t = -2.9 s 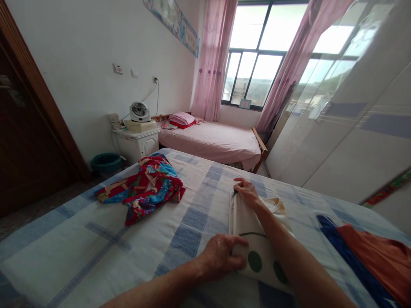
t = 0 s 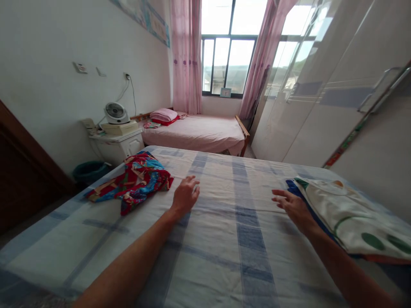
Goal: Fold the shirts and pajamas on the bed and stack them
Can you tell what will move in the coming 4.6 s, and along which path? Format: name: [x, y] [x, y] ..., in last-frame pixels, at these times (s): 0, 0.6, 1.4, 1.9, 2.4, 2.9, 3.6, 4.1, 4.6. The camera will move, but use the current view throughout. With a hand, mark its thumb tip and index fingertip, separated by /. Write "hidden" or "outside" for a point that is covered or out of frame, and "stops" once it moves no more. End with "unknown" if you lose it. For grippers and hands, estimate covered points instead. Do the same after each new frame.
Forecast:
red animal-print pajama top: [138, 181] [143, 180] [257, 221] [251, 222] [239, 218] [254, 218] [236, 209] [275, 216] [208, 193]
left hand: [197, 187]/[199, 183] [145, 165]/[137, 165] [276, 231]/[286, 222] [203, 195]/[194, 197] [201, 194]/[202, 195] [206, 195]/[204, 197] [211, 224]/[218, 212] [235, 207]/[239, 208] [169, 173]/[171, 174]
right hand: [277, 197]/[273, 192] [266, 202]/[260, 200] unknown

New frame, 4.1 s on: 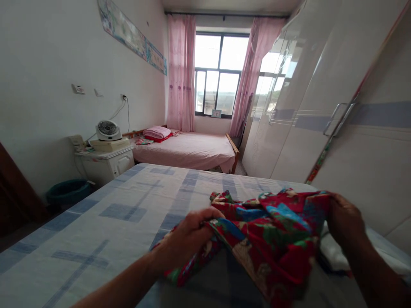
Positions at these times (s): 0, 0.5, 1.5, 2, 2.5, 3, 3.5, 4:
red animal-print pajama top: [260, 235] [197, 213] [206, 214] [213, 232] [214, 229] [217, 186] [216, 200] [220, 207]
left hand: [219, 227]/[224, 228] [157, 193]/[159, 194] [173, 225]/[178, 201] [165, 195]/[160, 196] [175, 187]/[175, 188] [177, 145]/[175, 140] [166, 194]/[168, 186] [165, 202]/[168, 193]
right hand: [316, 197]/[311, 193] [247, 182]/[248, 174] [242, 200]/[243, 191] [269, 207]/[268, 206] unknown

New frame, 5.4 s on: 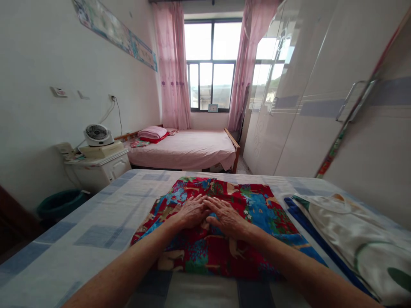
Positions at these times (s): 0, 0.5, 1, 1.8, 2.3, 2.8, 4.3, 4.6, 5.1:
red animal-print pajama top: [225, 229] [222, 228] [224, 225] [228, 236] [230, 237] [230, 238] [221, 234] stops
left hand: [210, 213]/[213, 204] [184, 182]/[186, 177] [179, 179]/[181, 177] [172, 214]/[176, 211] [174, 205]/[175, 194] [166, 214]/[175, 210] [161, 189]/[163, 184] [176, 228]/[183, 214] [163, 226]/[169, 212]
right hand: [208, 219]/[203, 202] [260, 187]/[256, 182] [275, 182]/[272, 181] [288, 228]/[284, 223] [287, 227]/[285, 227] [290, 229]/[288, 229] [279, 227]/[275, 227] [291, 226]/[285, 223] [303, 235]/[293, 230]

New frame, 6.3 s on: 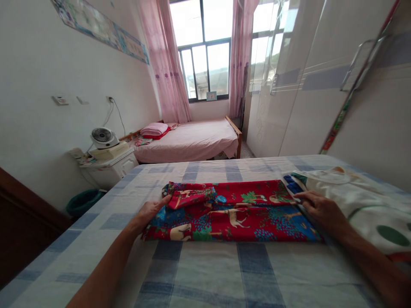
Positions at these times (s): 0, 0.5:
left hand: [173, 200]/[169, 213] [175, 196]/[173, 189]

